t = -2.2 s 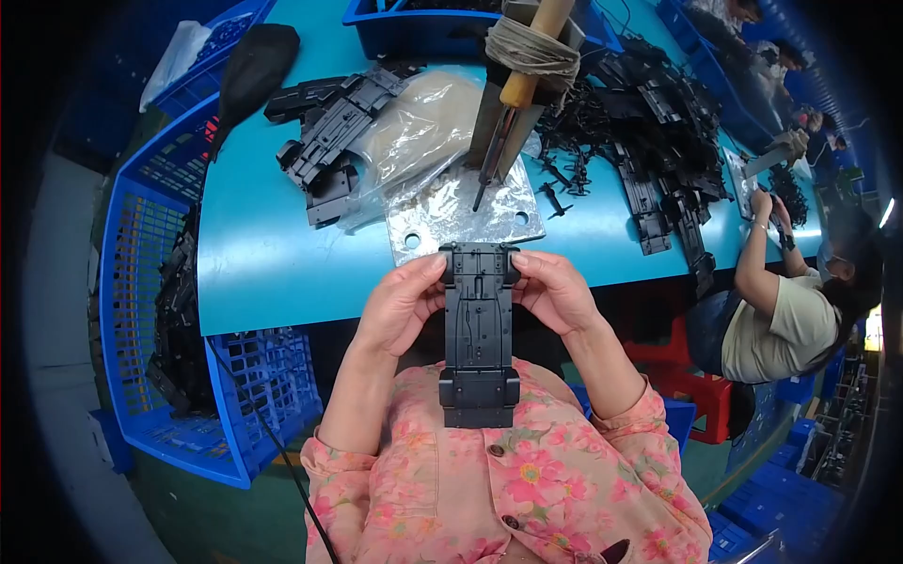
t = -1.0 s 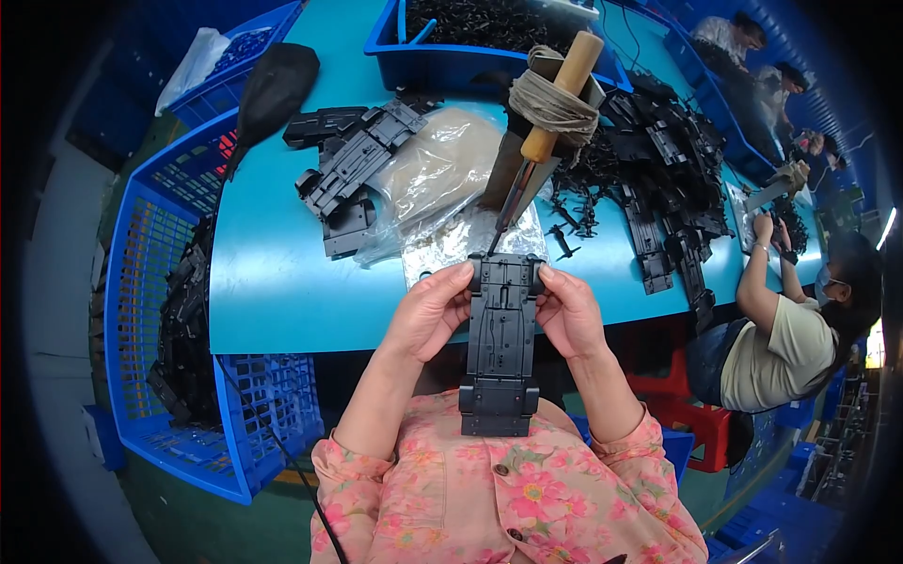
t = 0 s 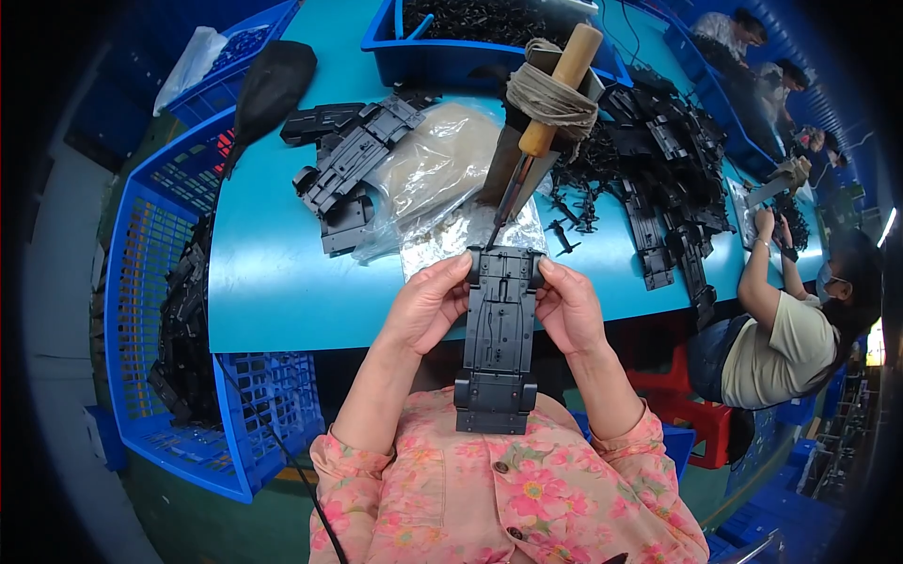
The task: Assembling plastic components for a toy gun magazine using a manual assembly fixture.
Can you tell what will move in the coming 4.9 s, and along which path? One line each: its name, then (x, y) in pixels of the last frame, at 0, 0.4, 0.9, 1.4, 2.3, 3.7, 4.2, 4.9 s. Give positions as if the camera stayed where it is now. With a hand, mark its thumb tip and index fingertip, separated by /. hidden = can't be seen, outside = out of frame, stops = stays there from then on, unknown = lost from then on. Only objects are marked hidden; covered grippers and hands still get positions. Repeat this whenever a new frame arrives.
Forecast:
black plastic chassis plate: (498, 336) (498, 336) (498, 336) (498, 336) (466, 337) (457, 332) stops
left hand: (464, 257)/(481, 258) (465, 256)/(481, 257) (465, 254)/(481, 255) (465, 253)/(482, 258) (439, 258)/(457, 264) (425, 251)/(447, 253) stops
right hand: (549, 260)/(526, 266) (548, 260)/(526, 266) (549, 260)/(527, 266) (550, 261)/(527, 265) (518, 269)/(495, 274) (512, 265)/(493, 268) stops

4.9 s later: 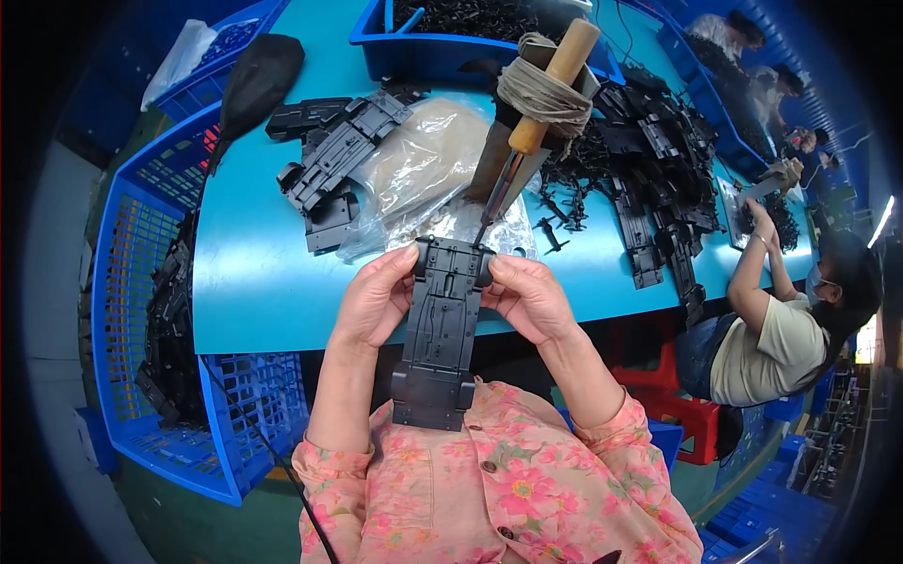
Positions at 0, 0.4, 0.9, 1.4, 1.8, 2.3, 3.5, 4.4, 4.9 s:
black plastic chassis plate: (442, 330) (440, 329) (441, 328) (440, 329) (440, 328) (441, 326) (488, 311) stops
left hand: (410, 248)/(429, 249) (408, 248)/(428, 249) (408, 247)/(428, 249) (408, 244)/(428, 247) (408, 244)/(428, 246) (409, 244)/(427, 246) (459, 229)/(470, 238) (459, 224)/(471, 233) (460, 222)/(472, 231)
right hand: (499, 261)/(481, 268) (497, 261)/(482, 269) (497, 260)/(482, 267) (497, 258)/(482, 268) (498, 258)/(480, 267) (497, 258)/(479, 262) (541, 239)/(522, 241) (543, 234)/(526, 242) (543, 231)/(525, 240)

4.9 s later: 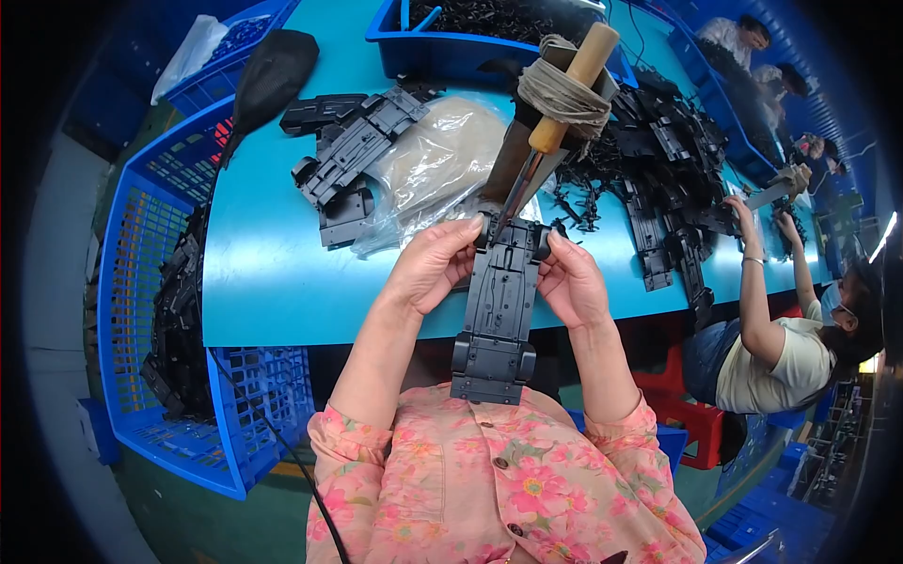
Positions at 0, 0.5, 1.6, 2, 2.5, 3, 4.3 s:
black plastic chassis plate: (501, 306) (501, 305) (456, 304) (456, 300) stops
left hand: (475, 220)/(487, 230) (474, 219)/(486, 229) (430, 219)/(447, 226) (434, 214)/(445, 217) (434, 210)/(447, 214) stops
right hand: (558, 231)/(540, 239) (558, 232)/(538, 237) (514, 237)/(493, 237) (517, 232)/(498, 231) (518, 231)/(498, 226) unknown

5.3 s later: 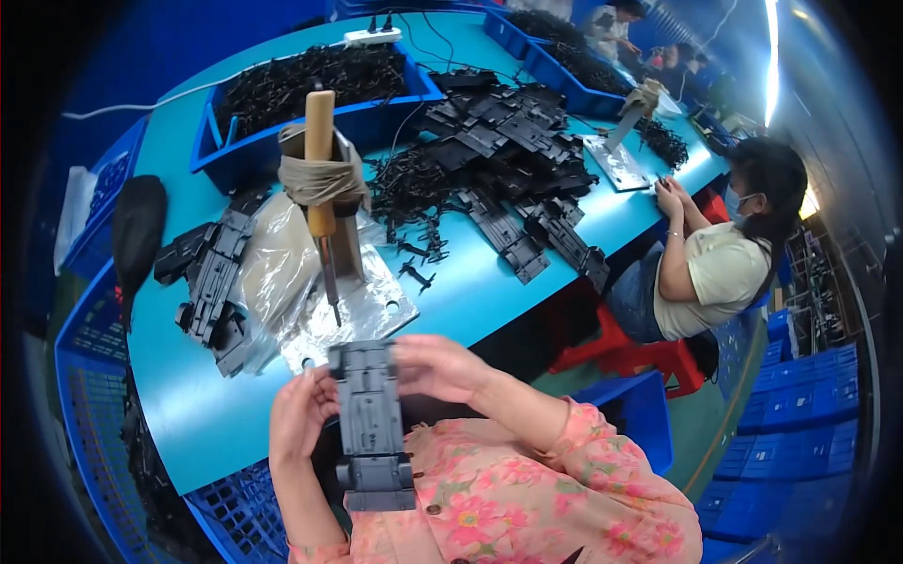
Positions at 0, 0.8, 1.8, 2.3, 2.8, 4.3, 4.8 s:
black plastic chassis plate: (216, 275) (216, 275) (216, 275) (216, 275) (219, 264) (345, 427) (346, 416)
left hand: (306, 366)/(328, 369) (268, 429)/(288, 419) (254, 423)/(268, 412) (186, 355)/(188, 347) (238, 309)/(200, 273) (343, 444)/(306, 400) (348, 406)/(342, 376)
right hand: (399, 345)/(398, 354) (588, 174)/(593, 156) (581, 173)/(584, 155) (557, 165)/(557, 151) (536, 273)/(534, 267) (390, 352)/(373, 362) (413, 303)/(410, 281)

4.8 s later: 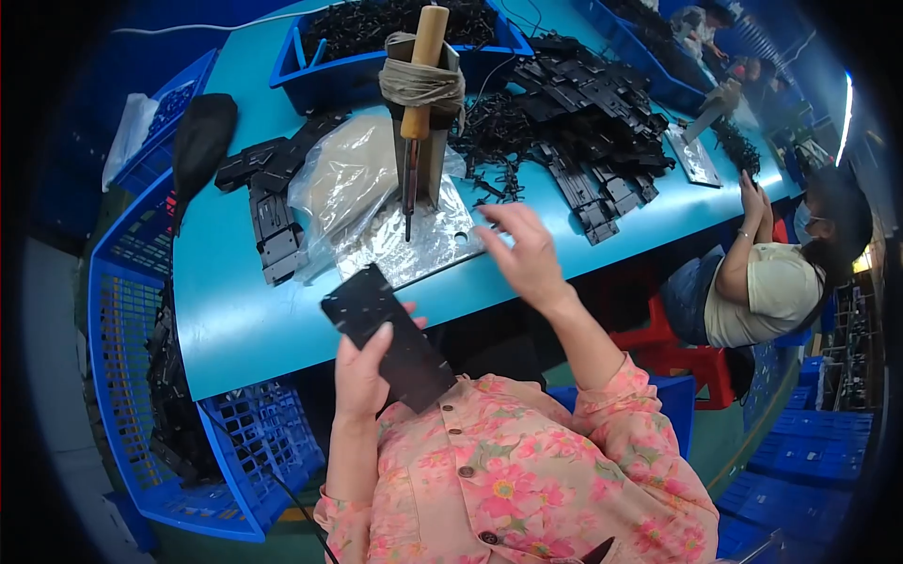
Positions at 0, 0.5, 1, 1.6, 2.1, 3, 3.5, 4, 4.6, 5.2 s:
black plastic chassis plate: (388, 338) (401, 355) (404, 357) (405, 361) (365, 363) (348, 356) (350, 359) (409, 366) (421, 375) (423, 376)
small black plastic axle piece: (490, 216) (502, 226) (527, 230) (520, 236) (518, 245) hidden hidden (461, 326) (404, 315) (408, 311)
left hand: (392, 329)/(391, 300) (351, 323)/(400, 310) (366, 324)/(404, 315) (369, 327)/(406, 319) (318, 335)/(357, 322) (297, 339)/(332, 321) (286, 342)/(328, 317) (367, 321)/(419, 312) (388, 323)/(420, 312) (394, 323)/(420, 312)
right hand: (477, 239)/(478, 216) (521, 215)/(513, 220) (522, 226)/(517, 217) (522, 223)/(517, 219) (532, 246)/(518, 238) (492, 122)/(501, 120) (532, 150)/(534, 139) (475, 329)/(463, 312) (429, 331)/(413, 316) (436, 319)/(418, 308)

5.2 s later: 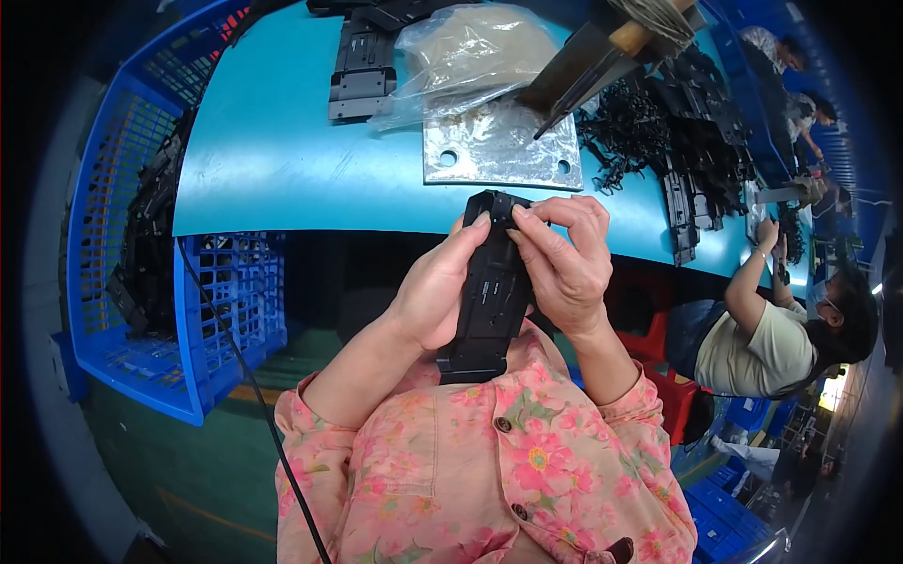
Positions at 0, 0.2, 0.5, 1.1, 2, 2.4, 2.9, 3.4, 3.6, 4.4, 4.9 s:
black plastic chassis plate: (485, 289) (486, 291) (487, 292) (487, 297) (481, 300) (478, 297) (481, 301) (480, 306) (478, 299) (510, 263) (516, 285)
small black plastic axle piece: (502, 211) (502, 216) (505, 219) (507, 229) (507, 228) (506, 236) (510, 245) (513, 253) (508, 242) hidden hidden
left hand: (480, 217)/(509, 219) (480, 220)/(509, 221) (483, 221)/(512, 222) (490, 226)/(515, 220) (488, 225)/(501, 223) (486, 221)/(495, 222) (491, 234)/(490, 221) (502, 248)/(496, 237) (496, 237)/(489, 227) (495, 215)/(492, 169) (501, 197)/(510, 204)
right hand: (524, 234)/(524, 213) (526, 241)/(524, 221) (524, 244)/(522, 224) (519, 249)/(525, 231) (514, 255)/(509, 236) (536, 252)/(527, 226) (528, 262)/(537, 250) (535, 268)/(541, 258) (529, 260)/(534, 242) (550, 205)/(514, 190) (569, 221)/(527, 208)

